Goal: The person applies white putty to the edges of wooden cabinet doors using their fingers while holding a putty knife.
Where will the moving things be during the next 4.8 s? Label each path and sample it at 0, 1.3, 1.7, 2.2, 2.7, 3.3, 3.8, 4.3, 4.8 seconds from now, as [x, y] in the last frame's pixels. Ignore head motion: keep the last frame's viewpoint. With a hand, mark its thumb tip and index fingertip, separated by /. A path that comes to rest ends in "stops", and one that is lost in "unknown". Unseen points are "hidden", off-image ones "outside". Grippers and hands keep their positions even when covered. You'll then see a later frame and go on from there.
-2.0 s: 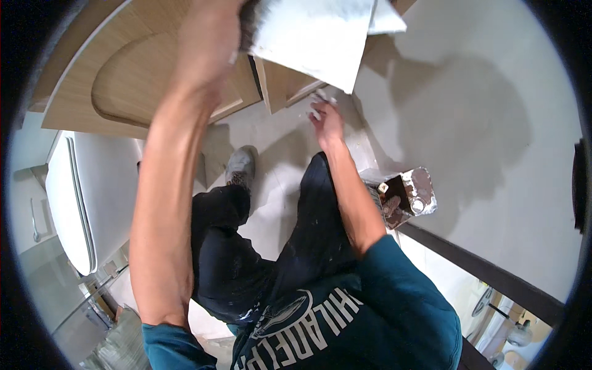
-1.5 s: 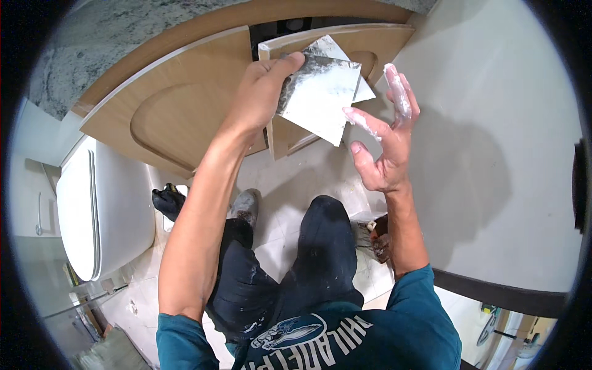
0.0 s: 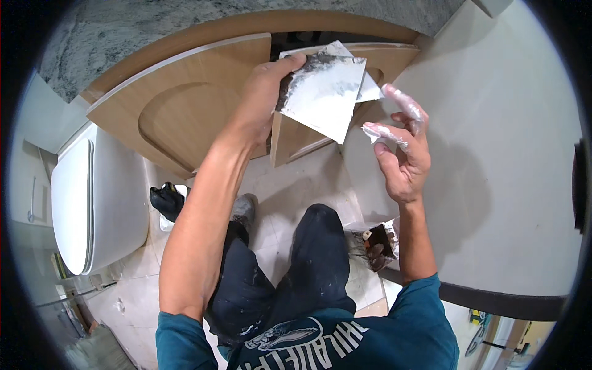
pair of putty-covered metal scraper blades: [326, 91] [340, 96] [336, 93] [336, 91] [334, 90] [332, 94] [334, 94] [318, 88] [332, 86]
left hand: [302, 57]/[319, 74] [305, 55]/[325, 67] [303, 50]/[325, 62] [302, 50]/[324, 62] [300, 48]/[322, 57] [301, 48]/[324, 60] [301, 45]/[324, 58] [293, 48]/[316, 61] [299, 57]/[319, 66]
right hand: [381, 149]/[369, 126] [306, 159]/[293, 156] [305, 153]/[290, 152] [311, 156]/[294, 156] [304, 156]/[292, 155] [309, 152]/[292, 154] [311, 149]/[296, 152] [320, 145]/[311, 139] [358, 146]/[370, 123]

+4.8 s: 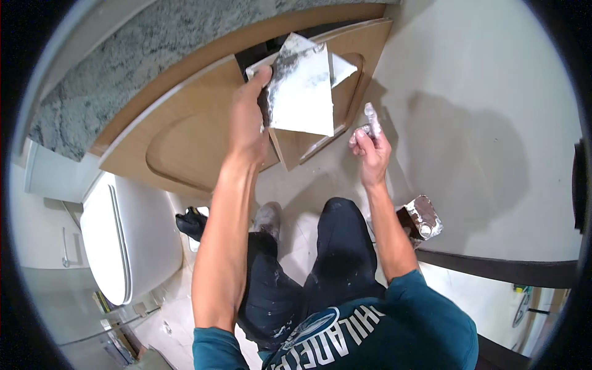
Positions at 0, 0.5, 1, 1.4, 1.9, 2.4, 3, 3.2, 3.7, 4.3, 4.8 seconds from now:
pair of putty-covered metal scraper blades: [303, 88] [305, 85] [316, 83] [317, 85] [314, 84] [313, 87] [315, 92] [315, 89] [314, 93] [311, 86] [301, 84]
left hand: [264, 71]/[286, 73] [265, 70]/[291, 72] [275, 70]/[298, 70] [276, 71]/[301, 70] [275, 71]/[300, 74] [268, 72]/[290, 76] [271, 70]/[289, 74] [268, 66]/[290, 72] [264, 66]/[285, 68] [268, 69]/[284, 71] [259, 68]/[284, 70]
right hand: [355, 137]/[363, 110] [314, 124]/[333, 84] [324, 116]/[362, 87] [333, 122]/[357, 101] [343, 130]/[356, 104] [332, 147]/[333, 147] [313, 157]/[316, 157] [308, 160]/[311, 161] [306, 169]/[304, 162] [333, 144]/[335, 127] [320, 117]/[327, 100]

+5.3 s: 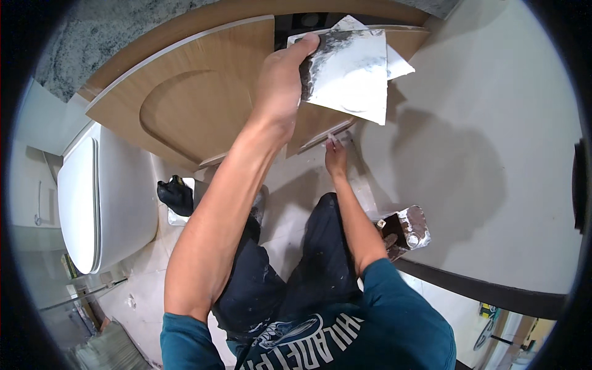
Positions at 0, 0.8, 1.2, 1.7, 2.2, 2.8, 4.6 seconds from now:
pair of putty-covered metal scraper blades: [350, 70] [358, 82] [362, 82] [356, 82] [363, 84] [359, 87] [273, 47]
left hand: [310, 40]/[326, 49] [324, 43]/[339, 70] [315, 41]/[329, 49] [319, 34]/[340, 51] [327, 32]/[347, 53] [324, 42]/[340, 67] [258, 38]/[276, 34]
right hand: [331, 139]/[329, 143] [341, 134]/[343, 131] [340, 129]/[341, 127] [333, 135]/[334, 135] [319, 139]/[320, 139] [308, 150]/[308, 148] [280, 170]/[295, 157]

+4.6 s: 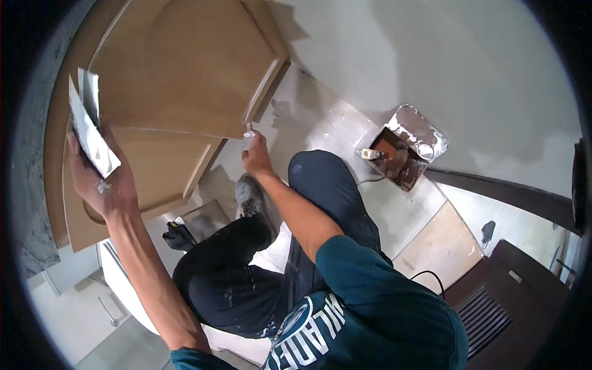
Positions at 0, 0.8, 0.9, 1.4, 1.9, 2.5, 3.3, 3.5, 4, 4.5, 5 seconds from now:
pair of putty-covered metal scraper blades: [91, 128] [89, 126] [89, 129] [87, 132] [87, 135] [88, 132] [86, 133] [88, 131] [86, 134] [87, 133] [127, 114]
left hand: [74, 143]/[83, 119] [73, 139]/[85, 117] [74, 138]/[85, 116] [73, 141]/[84, 120] [71, 143]/[82, 124] [73, 140]/[84, 119] [74, 138]/[85, 119] [74, 138]/[86, 118] [72, 142]/[84, 122] [73, 141]/[84, 123] [85, 124]/[104, 105]
right hand: [247, 152]/[252, 130] [243, 144]/[250, 127] [244, 144]/[252, 128] [243, 141]/[249, 121] [240, 138]/[239, 122] [238, 136]/[238, 118] [234, 140]/[236, 126] [232, 136]/[236, 117] [241, 134]/[238, 119] [240, 132]/[235, 116] [240, 119]/[241, 97]

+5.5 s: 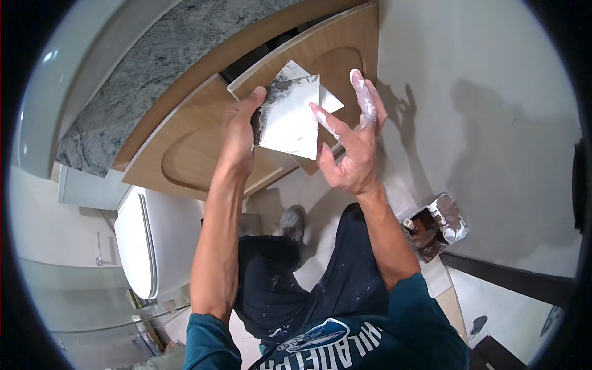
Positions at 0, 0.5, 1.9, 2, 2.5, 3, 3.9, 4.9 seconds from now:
pair of putty-covered metal scraper blades: [290, 111] [277, 104] [259, 106] stops
left hand: [259, 88]/[279, 98] [240, 86]/[255, 87] [232, 91]/[247, 86] stops
right hand: [331, 143]/[316, 111] [339, 168]/[336, 153] [305, 165]/[304, 158] [310, 166]/[308, 161] [312, 163]/[311, 155] [310, 163]/[306, 158] [306, 161]/[301, 156] [309, 174]/[323, 165]

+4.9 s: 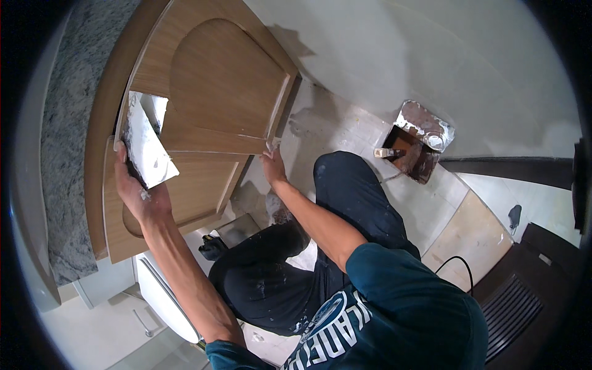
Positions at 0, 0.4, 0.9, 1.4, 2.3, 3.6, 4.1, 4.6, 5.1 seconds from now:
pair of putty-covered metal scraper blades: [148, 141] [141, 149] [143, 140] [140, 144] [142, 144] [140, 147] [138, 149] [140, 146] [140, 143]
right hand: [260, 156]/[271, 139] [249, 158]/[256, 136] [227, 155]/[247, 128] [245, 149]/[257, 127] [247, 147]/[247, 136] [243, 148]/[239, 146] [237, 146]/[232, 140] [220, 153]/[231, 133] [236, 151]/[239, 132]

